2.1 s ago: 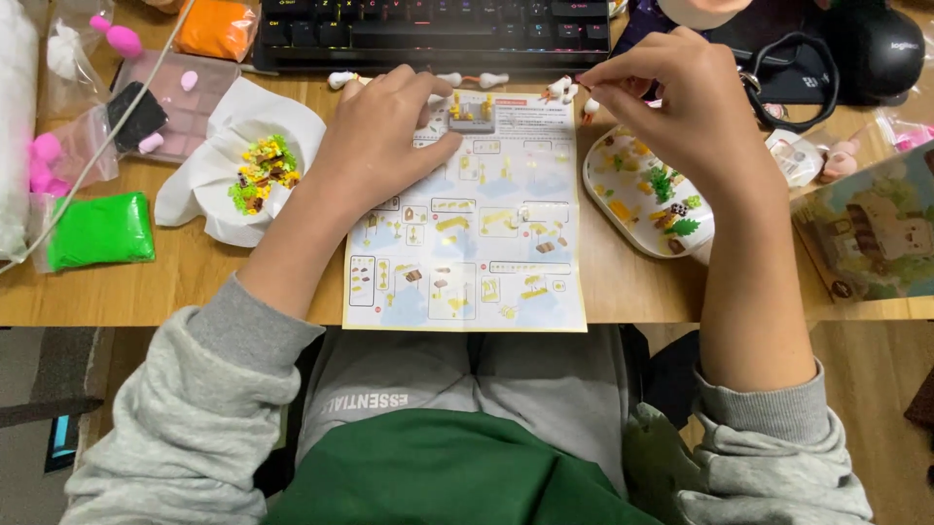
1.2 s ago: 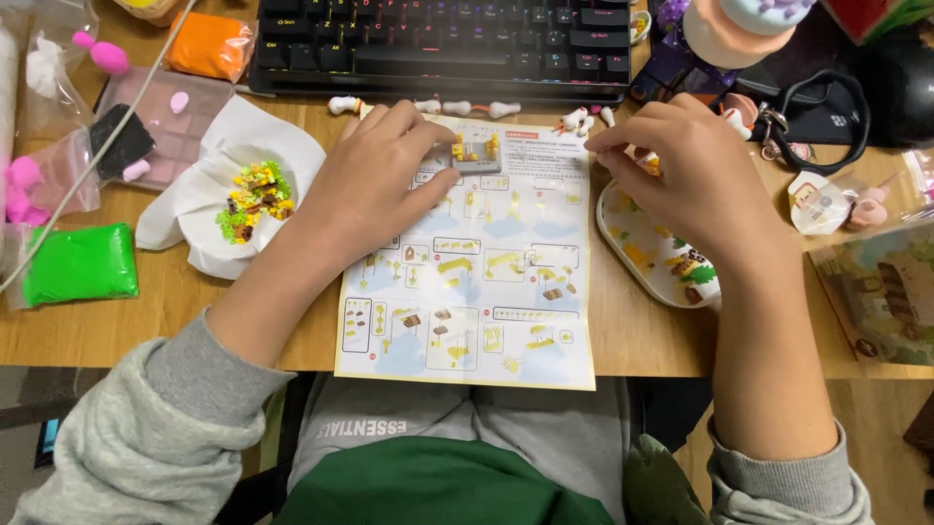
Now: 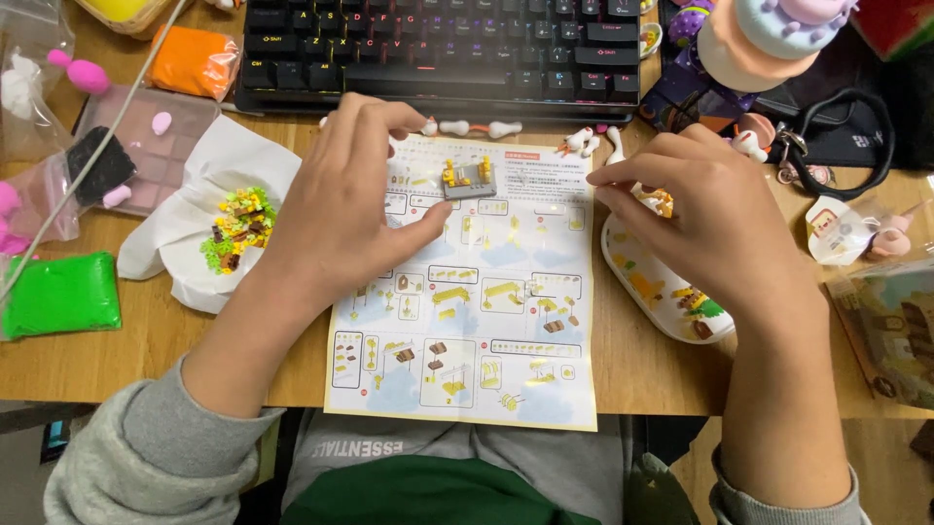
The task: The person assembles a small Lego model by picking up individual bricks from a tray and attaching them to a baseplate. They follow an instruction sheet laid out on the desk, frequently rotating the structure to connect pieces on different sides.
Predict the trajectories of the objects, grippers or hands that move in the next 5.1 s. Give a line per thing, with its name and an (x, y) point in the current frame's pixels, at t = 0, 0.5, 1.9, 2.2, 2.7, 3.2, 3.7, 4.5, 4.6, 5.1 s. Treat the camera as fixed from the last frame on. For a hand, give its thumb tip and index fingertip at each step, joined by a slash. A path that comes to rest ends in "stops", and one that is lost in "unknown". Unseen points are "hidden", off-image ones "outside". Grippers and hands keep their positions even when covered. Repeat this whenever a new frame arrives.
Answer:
small yellow brick model on grey baseplate: (468, 179) (469, 179) (443, 157) (458, 178) (493, 227) (492, 223) (498, 222) (495, 210) (495, 211) (494, 200)
left hand: (443, 204)/(419, 134) (452, 204)/(457, 135) (428, 184)/(428, 118) (443, 205)/(456, 140) (473, 245)/(492, 191) (464, 232)/(484, 188) (471, 232)/(493, 187) (487, 237)/(495, 184) (486, 238)/(495, 187) (475, 214)/(492, 175)
right hand: (608, 193)/(599, 187) (613, 188)/(598, 180) (554, 228)/(545, 220) (542, 199)/(530, 174) (528, 192)/(523, 171) (630, 129)/(638, 132) (567, 168)/(570, 171) (516, 196)/(512, 201) stops

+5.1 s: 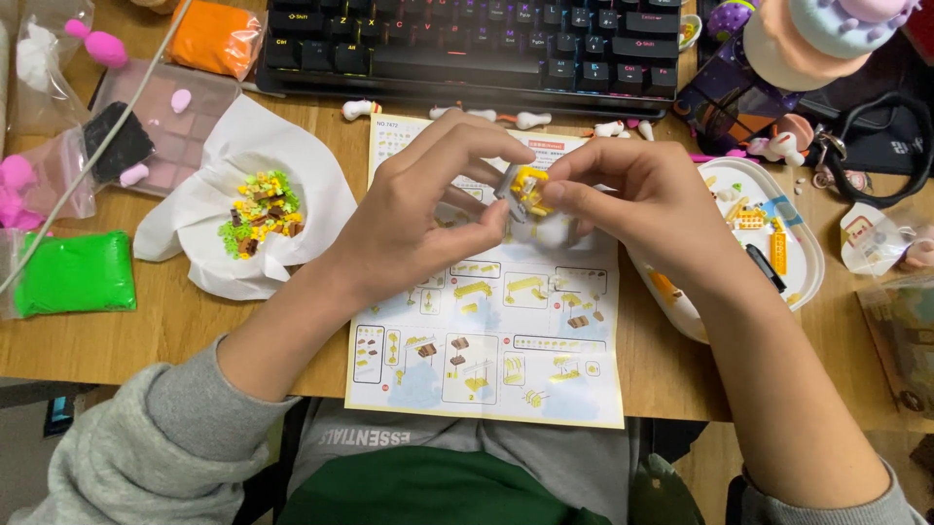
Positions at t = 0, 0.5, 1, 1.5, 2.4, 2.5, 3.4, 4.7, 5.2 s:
small yellow brick model on grey baseplate: (524, 191) (526, 187) (532, 184) (526, 189) (501, 128) (503, 129) (504, 71) (530, 116) (534, 112)
tiny white brick: hidden hidden hidden hidden (540, 235) (537, 234) (584, 45) hidden hidden
left hand: (504, 205)/(526, 165) (494, 189)/(526, 157) (498, 187)/(529, 165) (508, 179)/(517, 152) (494, 137)/(514, 125) (495, 135)/(518, 130) (494, 80)/(515, 77) (520, 133)/(534, 99) (525, 133)/(520, 87)
right hand: (543, 194)/(544, 195) (542, 197)/(545, 197) (541, 194)/(556, 171) (543, 184)/(540, 164) (556, 247)/(542, 234) (553, 240)/(544, 233) (595, 55)/(580, 60) (536, 133)/(550, 133) (538, 131)/(549, 133)

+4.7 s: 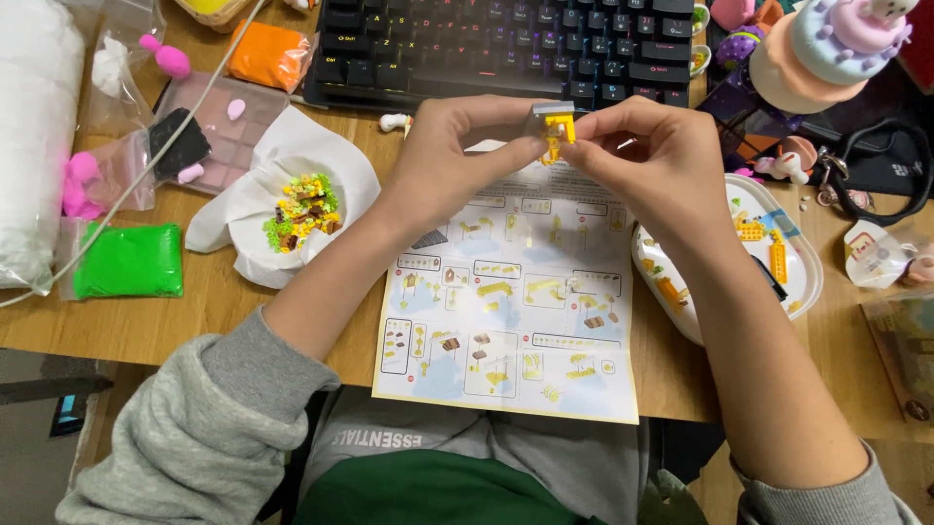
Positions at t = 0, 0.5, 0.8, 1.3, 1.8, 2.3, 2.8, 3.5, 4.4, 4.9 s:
small yellow brick model on grey baseplate: (555, 128) (558, 125) (551, 125) (551, 138) (548, 153) (535, 166) (530, 159) (553, 139) (544, 170) (532, 177)
left hand: (546, 143)/(558, 114) (549, 144)/(546, 103) (552, 141)/(554, 94) (552, 156)/(558, 104) (543, 167)/(557, 129) (542, 178)/(557, 141) (540, 179)/(558, 134) (529, 154)/(537, 124) (516, 176)/(529, 139) (521, 153)/(533, 139)
right hand: (559, 144)/(571, 144) (561, 143)/(571, 144) (562, 148)/(564, 145) (568, 160)/(567, 150) (565, 174)/(556, 157) (556, 170)/(550, 149) (554, 170)/(553, 143) (554, 171)/(558, 148) (535, 201)/(522, 154) (514, 190)/(529, 161)

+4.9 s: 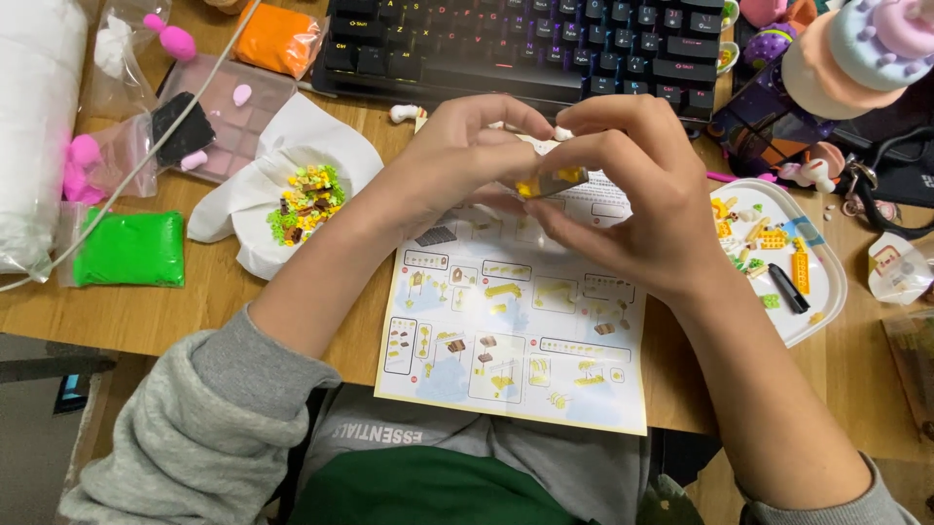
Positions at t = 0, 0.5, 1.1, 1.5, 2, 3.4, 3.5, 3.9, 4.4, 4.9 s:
small yellow brick model on grey baseplate: (552, 181) (550, 176) (604, 143) (605, 128) (588, 112) (578, 114) (576, 114) (572, 119) (569, 122) (603, 121)
left hand: (541, 155)/(553, 139) (531, 167)/(549, 148) (560, 157)/(587, 128) (565, 138)/(579, 120) (558, 116)/(559, 119) (557, 124)/(564, 106) (555, 119)/(566, 103) (557, 125)/(565, 110) (554, 126)/(561, 115) (555, 118)/(568, 103)
right hand: (531, 194)/(549, 164) (525, 195)/(532, 171) (574, 149)/(603, 131) (585, 148)/(618, 118) (587, 138)/(606, 103) (586, 136)/(593, 105) (585, 138)/(595, 106) (579, 146)/(590, 111) (579, 147)/(585, 118) (588, 133)/(631, 97)

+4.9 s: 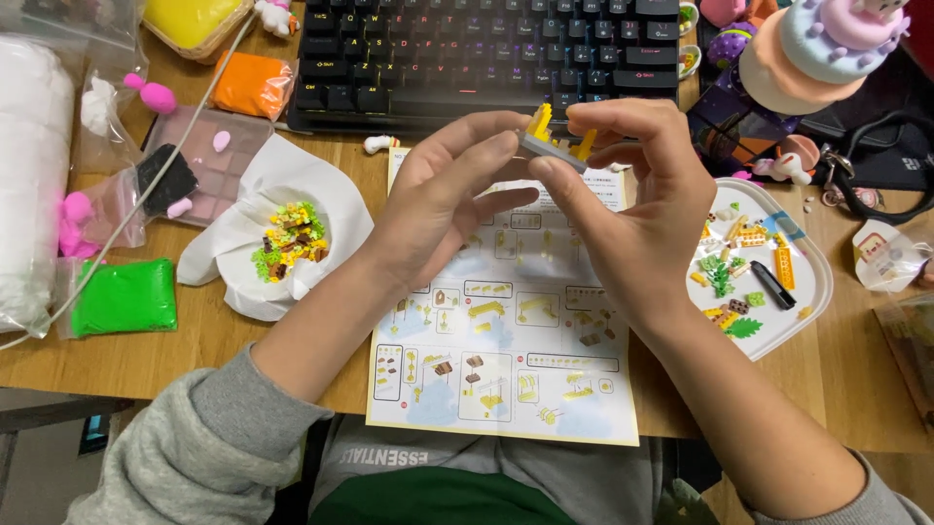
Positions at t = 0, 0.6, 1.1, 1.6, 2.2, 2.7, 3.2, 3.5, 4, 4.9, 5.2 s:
small yellow brick model on grey baseplate: (556, 141) (552, 159) (539, 143) (542, 158) (538, 158) (552, 152) (516, 146) (500, 144) (537, 201) (541, 205) (543, 198)
left hand: (509, 143)/(524, 126) (521, 163)/(534, 125) (515, 165)/(515, 113) (548, 201)/(523, 166) (546, 222)/(499, 121) (514, 179)/(518, 123) (517, 175)/(512, 133) (510, 169)/(489, 128) (545, 228)/(558, 190) (543, 232)/(555, 192) (546, 230)/(559, 183)
right hand: (542, 154)/(579, 118) (522, 168)/(552, 157) (589, 132)/(603, 89) (557, 175)/(542, 132) (548, 187)/(527, 119) (576, 178)/(550, 130) (588, 159)/(575, 132) (577, 297)/(566, 283) (560, 313)/(557, 295) (613, 276)/(613, 261) (609, 250)/(612, 242)

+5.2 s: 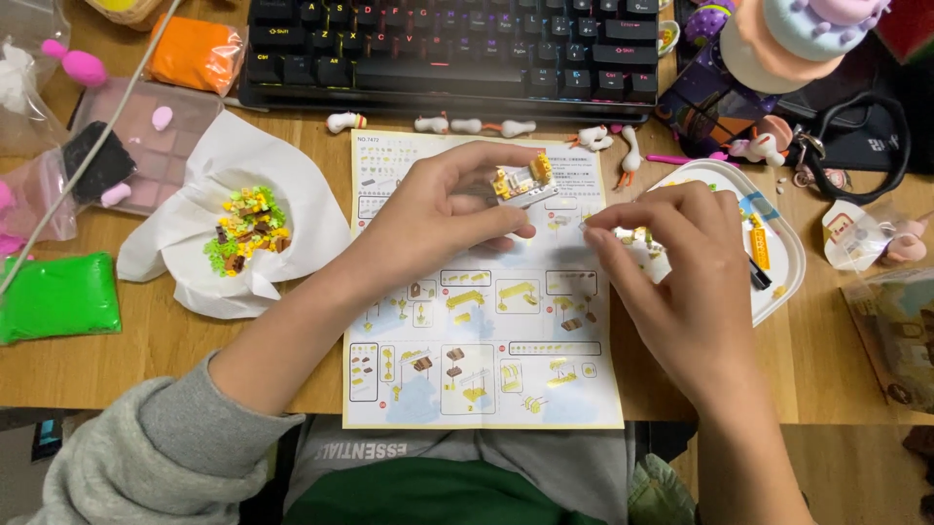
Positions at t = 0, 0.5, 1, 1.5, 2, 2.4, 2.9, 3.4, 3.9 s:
small yellow brick model on grey baseplate: (525, 181) (543, 176) (541, 174) (536, 178) (529, 176) (530, 180) (539, 189) stops
tiny white brick: (584, 227) (577, 182) hidden hidden hidden (555, 226) (557, 198) (548, 204) hidden
left hand: (529, 215)/(541, 165) (536, 216)/(549, 153) (531, 208)/(541, 166) (531, 208)/(532, 180) (538, 207)/(522, 181) (541, 211)/(524, 181) (536, 202)/(525, 197) (539, 213)/(546, 160) (543, 227)/(550, 168)
right hand: (593, 234)/(596, 226) (601, 182)/(585, 183) (614, 182)/(594, 193) (585, 199)/(581, 192) (570, 210)/(548, 212) (567, 214)/(546, 228) (568, 200)/(566, 207) (561, 195)/(573, 191) (568, 190)/(585, 191)

